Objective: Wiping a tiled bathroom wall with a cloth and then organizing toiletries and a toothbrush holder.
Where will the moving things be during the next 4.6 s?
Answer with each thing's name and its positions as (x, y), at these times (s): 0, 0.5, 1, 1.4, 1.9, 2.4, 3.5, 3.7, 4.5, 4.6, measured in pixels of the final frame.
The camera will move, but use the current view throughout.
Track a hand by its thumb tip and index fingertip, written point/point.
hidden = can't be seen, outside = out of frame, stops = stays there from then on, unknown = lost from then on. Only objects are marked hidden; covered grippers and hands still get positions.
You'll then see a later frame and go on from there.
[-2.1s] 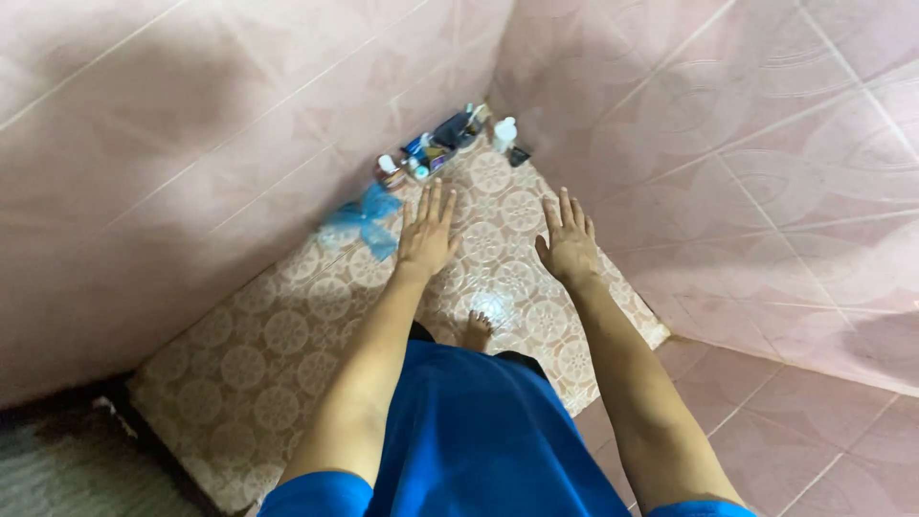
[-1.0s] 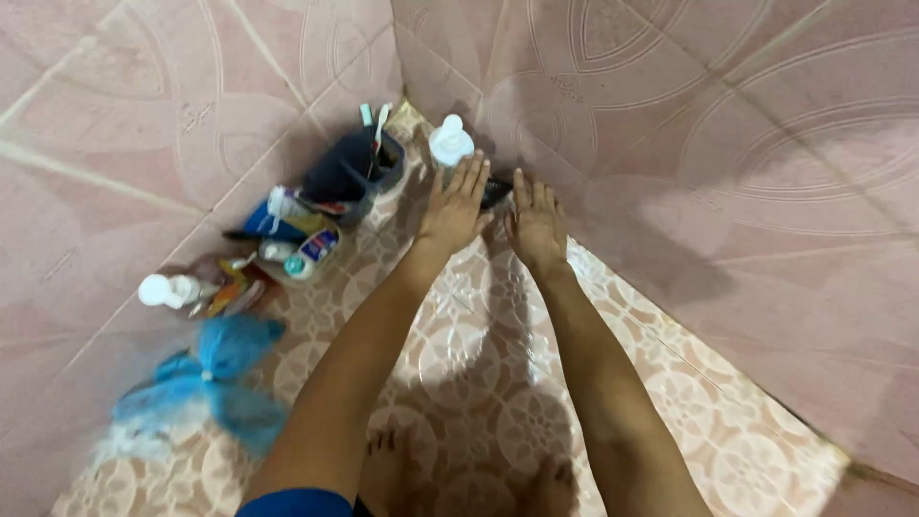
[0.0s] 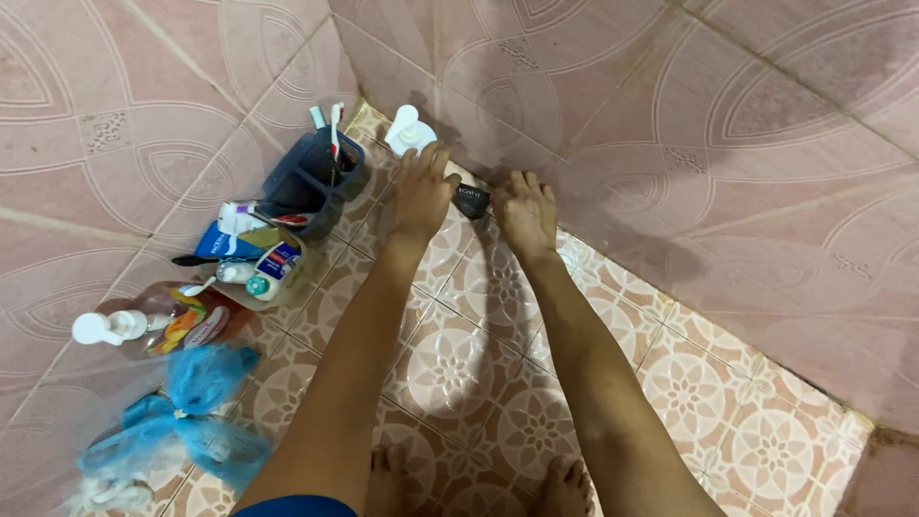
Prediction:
black Kahf face wash tube: (471, 201) (559, 264) hidden hidden hidden hidden hidden hidden hidden hidden
left hand: (455, 186)/(454, 181) (515, 244)/(517, 225) unknown
right hand: (494, 198)/(501, 198) (569, 261)/(573, 262) unknown

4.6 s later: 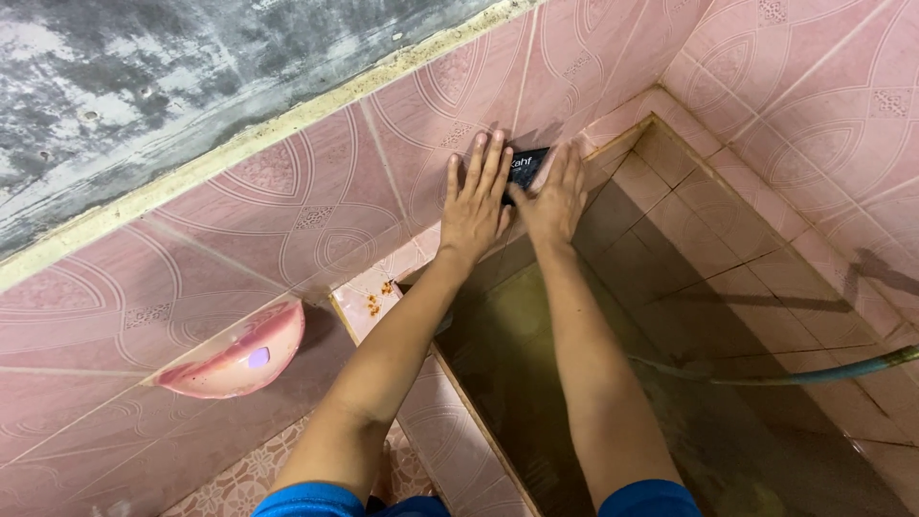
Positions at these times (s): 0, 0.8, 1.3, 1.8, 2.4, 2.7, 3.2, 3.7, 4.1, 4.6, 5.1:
black Kahf face wash tube: (523, 171) (540, 158) (538, 162) (542, 163) (542, 163) (542, 163) hidden hidden hidden hidden hidden
left hand: (506, 207)/(509, 148) (521, 195)/(532, 135) (516, 195)/(531, 137) (520, 203)/(528, 140) (430, 300)/(404, 243) (302, 434)/(260, 386) outside outside outside outside outside
right hand: (510, 191)/(564, 142) (525, 191)/(564, 141) (519, 198)/(561, 149) (524, 207)/(568, 159) (474, 277)/(512, 237) (329, 381)/(343, 329) outside outside outside outside outside

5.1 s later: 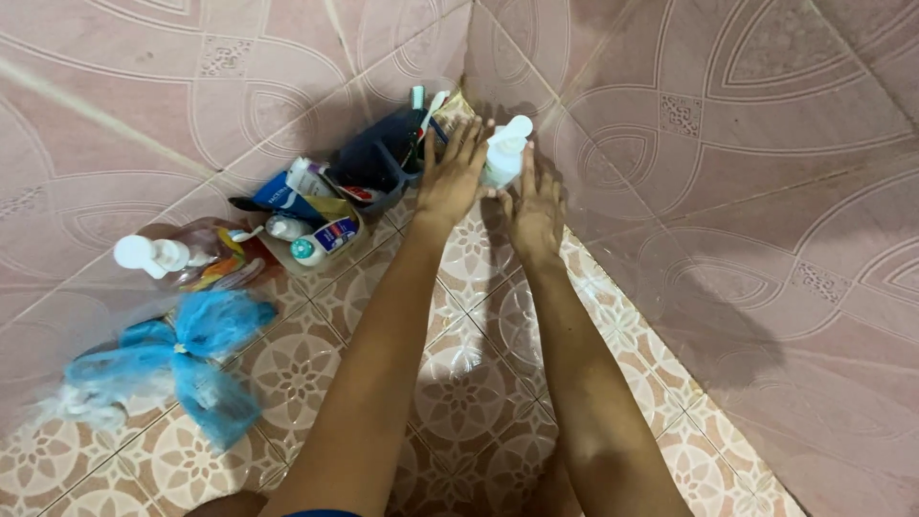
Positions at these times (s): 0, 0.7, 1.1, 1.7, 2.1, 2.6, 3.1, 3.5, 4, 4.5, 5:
white pump bottle: (504, 155) (508, 158) (501, 158) (517, 165) (534, 170) (634, 112) hidden hidden hidden hidden hidden
left hand: (492, 190)/(489, 140) (495, 190)/(477, 127) (499, 194)/(475, 132) (515, 207)/(492, 128) (540, 219)/(508, 134) (654, 224)/(586, 53) unknown
right hand: (500, 193)/(530, 147) (503, 180)/(548, 143) (500, 189)/(538, 144) (515, 210)/(555, 151) (522, 211)/(576, 147) (581, 212)/(709, 89) unknown

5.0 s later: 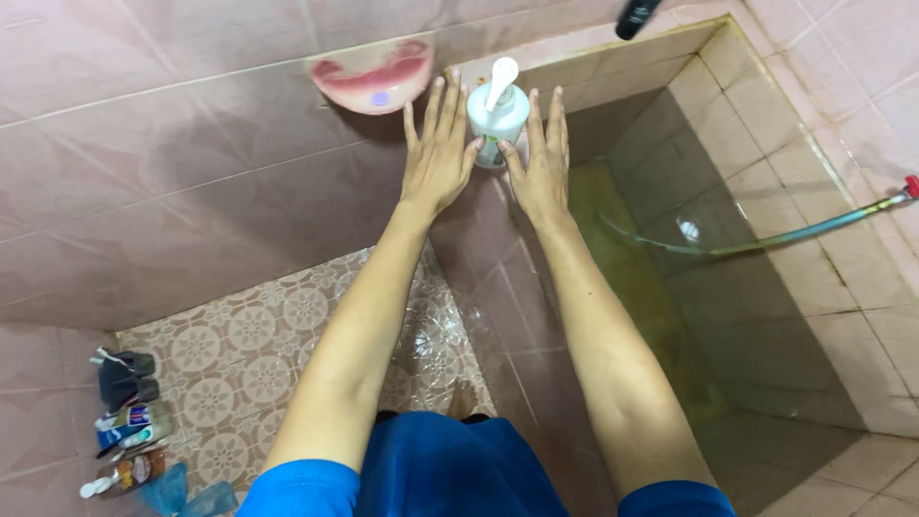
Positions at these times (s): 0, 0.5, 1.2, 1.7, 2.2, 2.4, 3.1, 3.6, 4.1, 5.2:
white pump bottle: (497, 118) (562, 93) (595, 38) (591, 25) (596, 24) (593, 18) (593, 21) (601, 18) (602, 26) (602, 26)
left hand: (482, 138)/(465, 84) (558, 100)/(548, 48) (590, 41)/outside (600, 33)/outside (602, 37)/outside (596, 43)/outside (574, 67)/(584, 11) (575, 74)/(587, 20) (581, 68)/(586, 9) (275, 183)/(225, 143)
right hand: (500, 138)/(535, 92) (567, 105)/(612, 67) (601, 45)/(645, 1) (610, 24)/outside (600, 29)/outside (592, 35)/outside (593, 38)/outside (603, 34)/outside (603, 41)/outside (323, 153)/(321, 110)

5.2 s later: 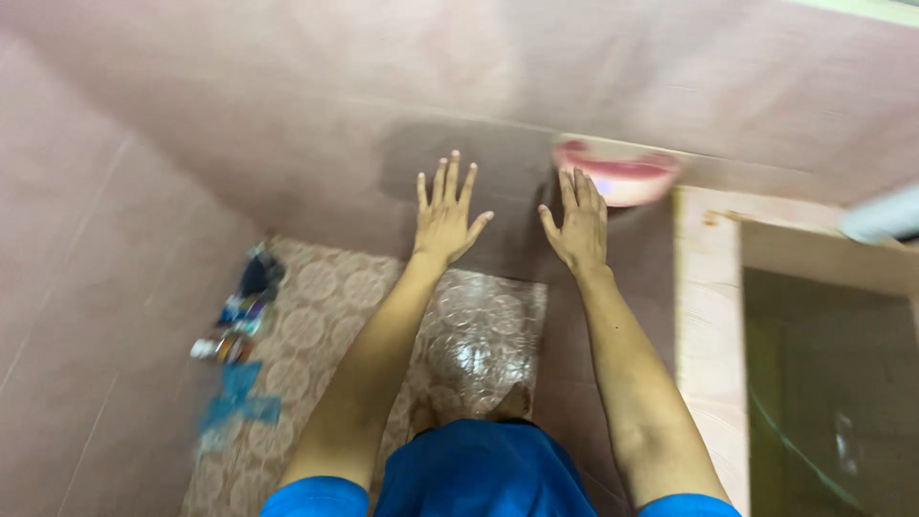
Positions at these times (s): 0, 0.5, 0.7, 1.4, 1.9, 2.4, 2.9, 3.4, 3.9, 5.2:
dark blue mesh toothbrush holder: (261, 276) (261, 276) (261, 276) (261, 276) (261, 276) (261, 276) (261, 276) (270, 264) (267, 262) (277, 243)
white and red toothbrush: hidden hidden hidden hidden hidden (265, 248) (265, 248) (265, 248) (265, 246) (285, 229)
purple and white toothbrush: hidden hidden hidden hidden hidden hidden hidden hidden (240, 282) (251, 258)
left hand: (491, 215)/(474, 167) (270, 268)/(221, 246) (238, 295)/(181, 283) (190, 288)/(146, 285) (243, 270)/(213, 266) (281, 273)/(252, 271) (295, 273)/(267, 268) (297, 277)/(272, 271) (294, 278)/(268, 271) (302, 271)/(279, 258)
right hand: (542, 209)/(562, 172) (323, 231)/(311, 184) (292, 245)/(267, 204) (223, 254)/(199, 222) (255, 247)/(232, 221) (288, 258)/(268, 238) (293, 262)/(272, 251) (297, 261)/(286, 251) (299, 263)/(278, 253) (306, 251)/(289, 239)

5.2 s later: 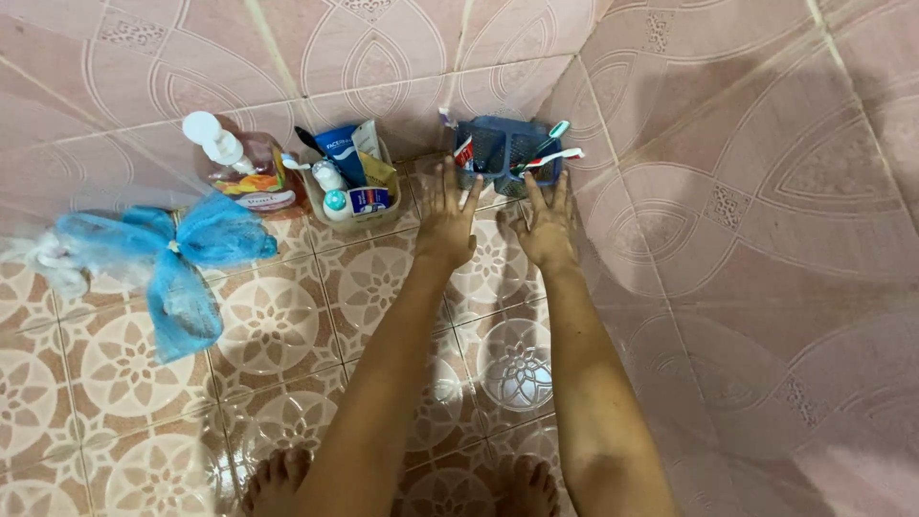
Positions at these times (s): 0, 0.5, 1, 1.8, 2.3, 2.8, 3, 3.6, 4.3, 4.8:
dark blue mesh toothbrush holder: (505, 155) (485, 141) (499, 170) (570, 467) (571, 497) stops
white and red toothbrush: (550, 158) (531, 145) (547, 195) (612, 502) outside outside outside outside outside (609, 514)
purple and white toothbrush: (448, 121) (426, 110) (459, 121) (581, 394) (570, 409) (570, 409) (570, 409) (575, 409) (587, 421) (588, 435)
left hand: (474, 237)/(478, 178) (462, 209)/(453, 138) (459, 233)/(478, 159) (502, 489)/(560, 434) (507, 470)/(559, 451) (533, 464)/(567, 442) (538, 452)/(552, 436) (554, 434)/(559, 436) (554, 412)/(590, 402) (542, 448)/(578, 399)
right hand: (521, 224)/(528, 176) (499, 191)/(514, 146) (492, 233)/(521, 197) outside/(576, 493) outside outside outside outside outside (630, 505)/(655, 514)

